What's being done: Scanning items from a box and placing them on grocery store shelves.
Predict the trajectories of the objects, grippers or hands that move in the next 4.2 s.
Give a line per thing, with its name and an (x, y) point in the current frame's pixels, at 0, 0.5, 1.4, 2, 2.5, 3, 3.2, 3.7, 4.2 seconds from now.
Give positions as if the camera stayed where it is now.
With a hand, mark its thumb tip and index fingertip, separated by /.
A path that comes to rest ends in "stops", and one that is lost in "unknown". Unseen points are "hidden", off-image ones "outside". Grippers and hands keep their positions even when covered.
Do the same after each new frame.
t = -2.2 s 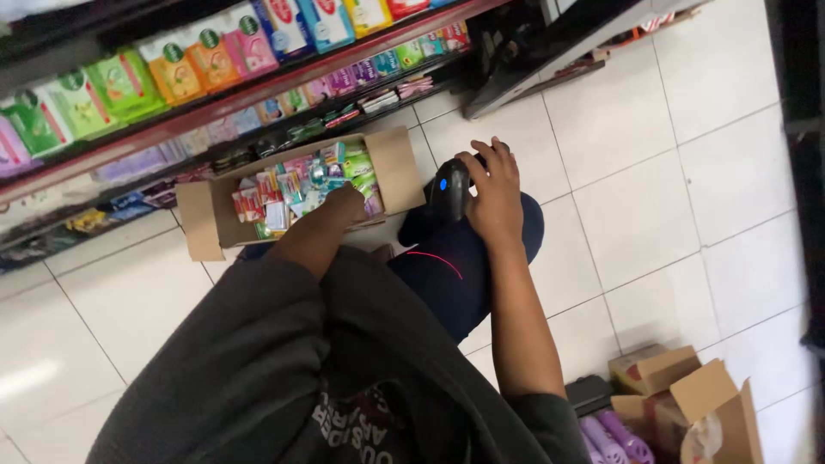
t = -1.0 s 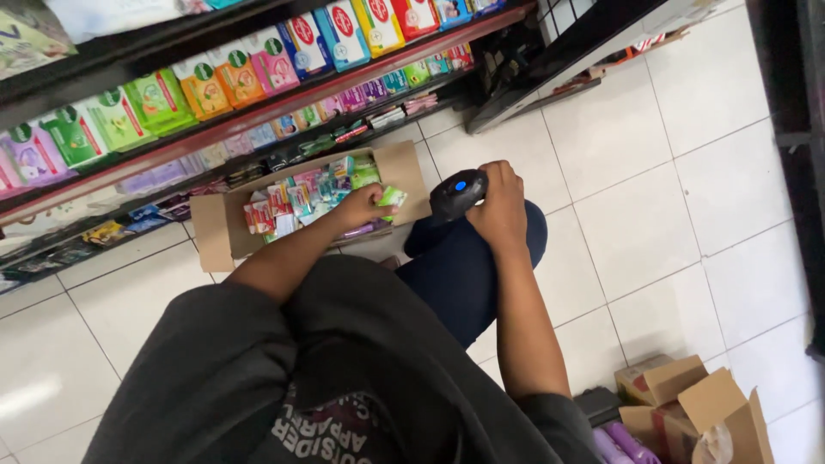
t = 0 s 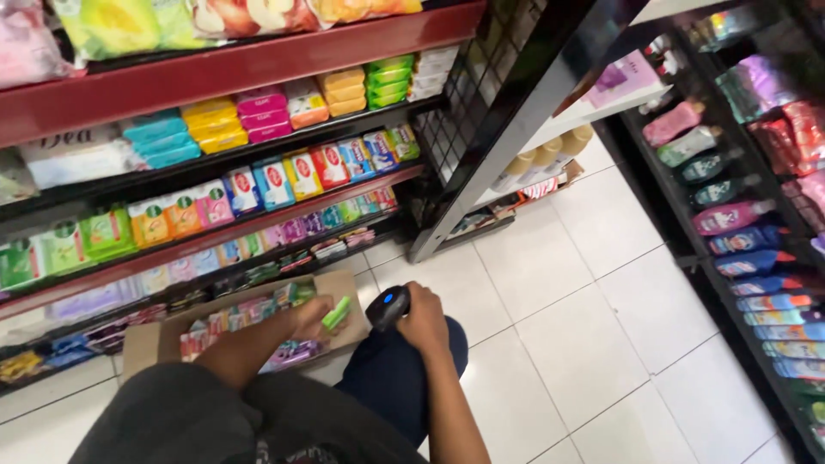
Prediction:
black handheld barcode scanner: (388, 305) (393, 305) (397, 310) (395, 310) (377, 304) (365, 292) (359, 298) (344, 297) (348, 318)
lime green soap bar: (336, 312) (316, 360) (316, 360) (322, 367) (333, 381) (315, 366) (299, 377) (295, 377) (291, 370)
left hand: (336, 307)/(350, 320) (324, 373)/(321, 376) (317, 372)/(306, 364) (323, 376)/(329, 355) (332, 375)/(327, 361) (318, 379)/(320, 366) (295, 386)/(292, 377) (295, 392)/(288, 380) (294, 384)/(286, 374)
right hand: (400, 312)/(405, 292) (401, 311)/(408, 292) (403, 312)/(411, 294) (401, 316)/(408, 296) (384, 308)/(390, 289) (372, 299)/(379, 272) (364, 302)/(374, 282) (352, 307)/(356, 276) (355, 321)/(359, 300)

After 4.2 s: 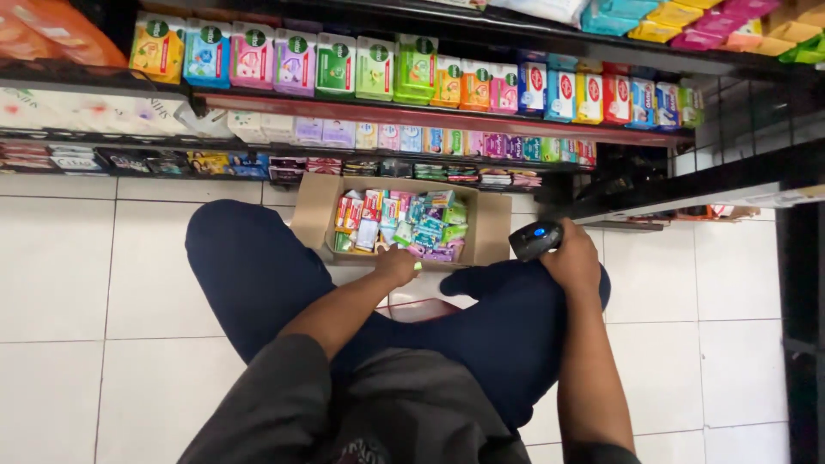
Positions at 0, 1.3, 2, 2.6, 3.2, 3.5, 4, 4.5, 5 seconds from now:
black handheld barcode scanner: (535, 240) (459, 214) (461, 227) (468, 223) (449, 239) (450, 237) (452, 237) (449, 255) (444, 242)
lime green soap bar: (418, 266) (399, 218) (414, 214) (405, 209) (411, 214) (414, 215) (416, 214) (417, 206) (455, 216)
left hand: (418, 278)/(410, 266) (395, 194)/(403, 211) (402, 186)/(423, 204) (391, 177)/(415, 193) (408, 189)/(423, 201) (412, 190)/(423, 202) (413, 189)/(423, 201) (418, 195)/(411, 194) (450, 225)/(438, 220)
right hand: (541, 245)/(555, 227) (454, 232)/(464, 215) (452, 247)/(463, 224) (462, 243)/(471, 221) (455, 253)/(461, 235) (453, 253)/(459, 234) (458, 251)/(460, 236) (449, 273)/(445, 242) (451, 259)/(450, 226)

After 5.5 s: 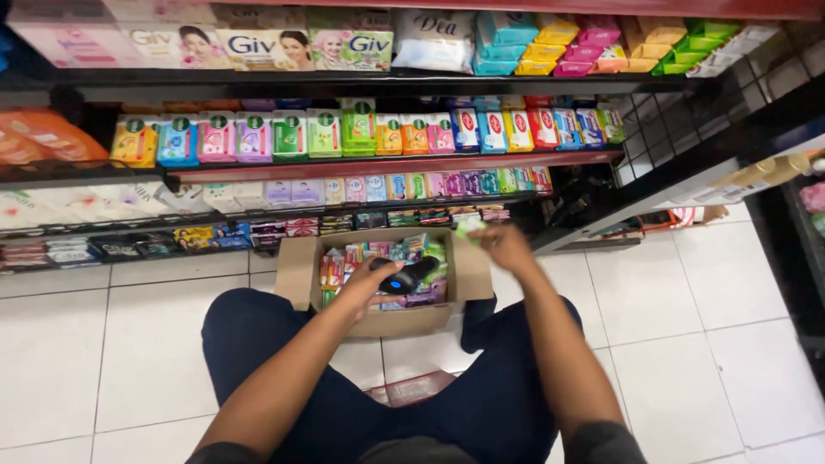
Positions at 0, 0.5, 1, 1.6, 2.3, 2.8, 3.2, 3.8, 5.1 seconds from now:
black handheld barcode scanner: (401, 277) (394, 284) (394, 283) (392, 282) (436, 264) (435, 264) (433, 260) (424, 295) (404, 292)
lime green soap bar: (469, 235) (520, 189) (515, 186) (505, 187) (487, 188) stops
left hand: (398, 264)/(395, 262) (391, 272)/(383, 269) (394, 272)/(385, 270) (389, 270)/(380, 266) (390, 281)/(373, 276) (366, 281)/(354, 288) (358, 268)/(346, 259) (353, 262)/(360, 251) (354, 260)/(344, 249)
right hand: (480, 242)/(472, 234) (515, 195)/(526, 186) (507, 190)/(521, 179) (500, 190)/(509, 176) (451, 288)/(452, 267) (452, 286)/(456, 274) (450, 283)/(456, 273) (438, 311)/(427, 291) (420, 302)/(411, 279)

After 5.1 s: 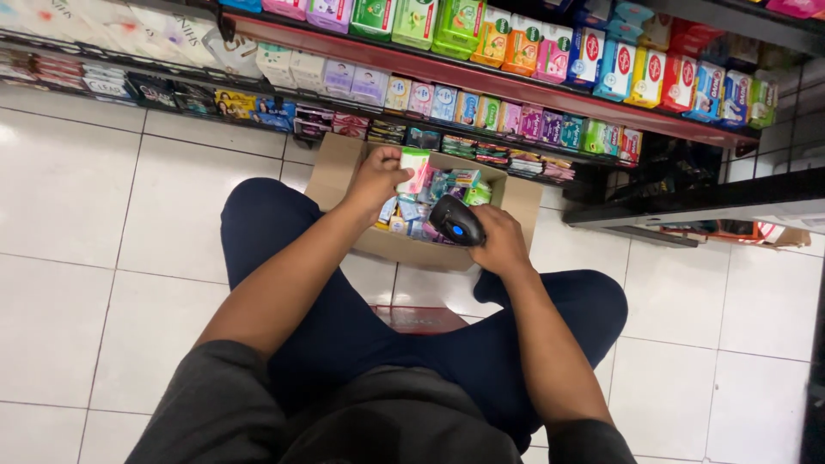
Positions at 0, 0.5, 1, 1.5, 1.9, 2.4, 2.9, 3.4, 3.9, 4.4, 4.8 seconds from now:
black handheld barcode scanner: (456, 222) (455, 222) (469, 212) (476, 228) (454, 219) (442, 200) stops
green and white soap bar: (412, 171) (411, 173) (418, 166) (461, 191) (464, 204) (492, 185) (502, 128) (497, 124) (498, 119) stops
left hand: (412, 171)/(404, 157) (413, 172)/(402, 157) (420, 174)/(418, 154) (441, 205)/(459, 204) (453, 211)/(462, 169) (450, 213)/(437, 178) (443, 219)/(444, 175) stops
right hand: (469, 237)/(469, 210) (471, 239)/(469, 211) (470, 237)/(471, 205) (483, 215)/(487, 187) (466, 218)/(467, 197) (490, 200)/(497, 188) (503, 140)/(506, 144) (493, 129)/(498, 140) (491, 140)/(495, 127) (480, 159)/(493, 125) (478, 155)/(492, 126)

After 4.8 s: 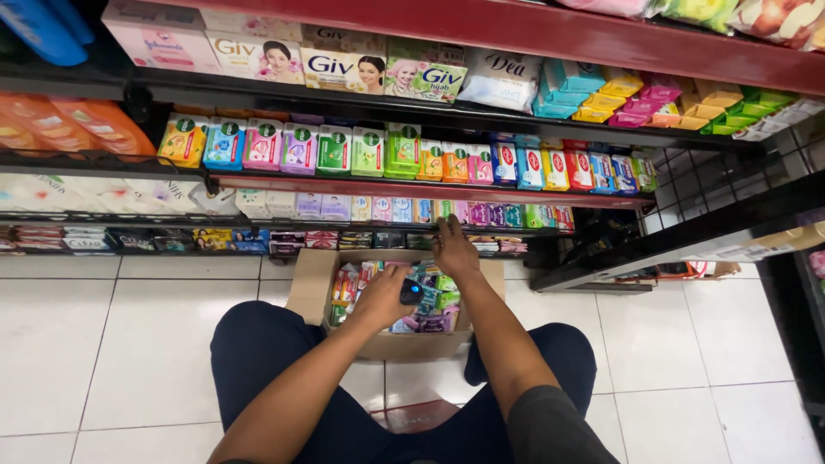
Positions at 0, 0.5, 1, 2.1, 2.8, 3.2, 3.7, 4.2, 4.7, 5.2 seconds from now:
black handheld barcode scanner: (411, 291) (412, 278) (457, 279) (453, 278) (445, 284) stops
left hand: (412, 310)/(409, 269) (422, 294)/(407, 262) (401, 355)/(392, 331) (415, 332)/(417, 323) (386, 269)/(379, 255) (387, 270)/(386, 259) (378, 263)/(386, 258) (377, 243)/(394, 248) (381, 247)/(399, 252) (386, 250)/(401, 256)
right hand: (435, 242)/(441, 216) (443, 319)/(434, 275) (475, 297)/(475, 283) (470, 300)/(469, 275) (463, 304)/(456, 275) (460, 305)/(453, 273) (459, 305)/(450, 276) (455, 305)/(447, 280) stops

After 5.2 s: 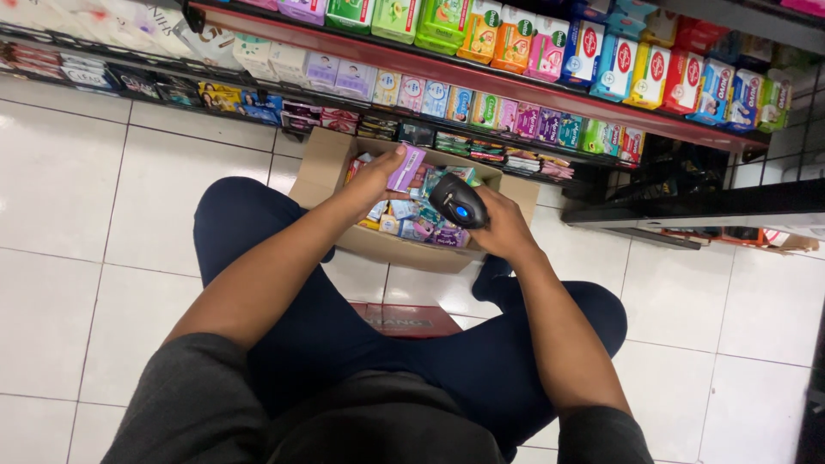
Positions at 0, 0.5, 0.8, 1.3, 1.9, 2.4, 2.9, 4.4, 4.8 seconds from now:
black handheld barcode scanner: (458, 202) (458, 202) (458, 202) (439, 216) (448, 202) (446, 193) (443, 201) (448, 208) (476, 218)
purple soap bar: (406, 168) (405, 169) (405, 168) (423, 172) (497, 149) (564, 134) (555, 134) (541, 122) (541, 122)
left hand: (402, 148)/(420, 159) (402, 148)/(421, 161) (402, 148)/(420, 162) (435, 182)/(430, 166) (444, 180)/(445, 186) (440, 176)/(443, 184) (437, 184)/(436, 193) (446, 181)/(451, 193) (405, 253)/(399, 237)
right hand: (463, 221)/(463, 196) (464, 221)/(464, 194) (463, 221)/(463, 194) (455, 236)/(436, 205) (484, 201)/(484, 163) (553, 150)/(575, 132) (550, 140)/(568, 133) (471, 244)/(463, 197) (503, 231)/(504, 223)

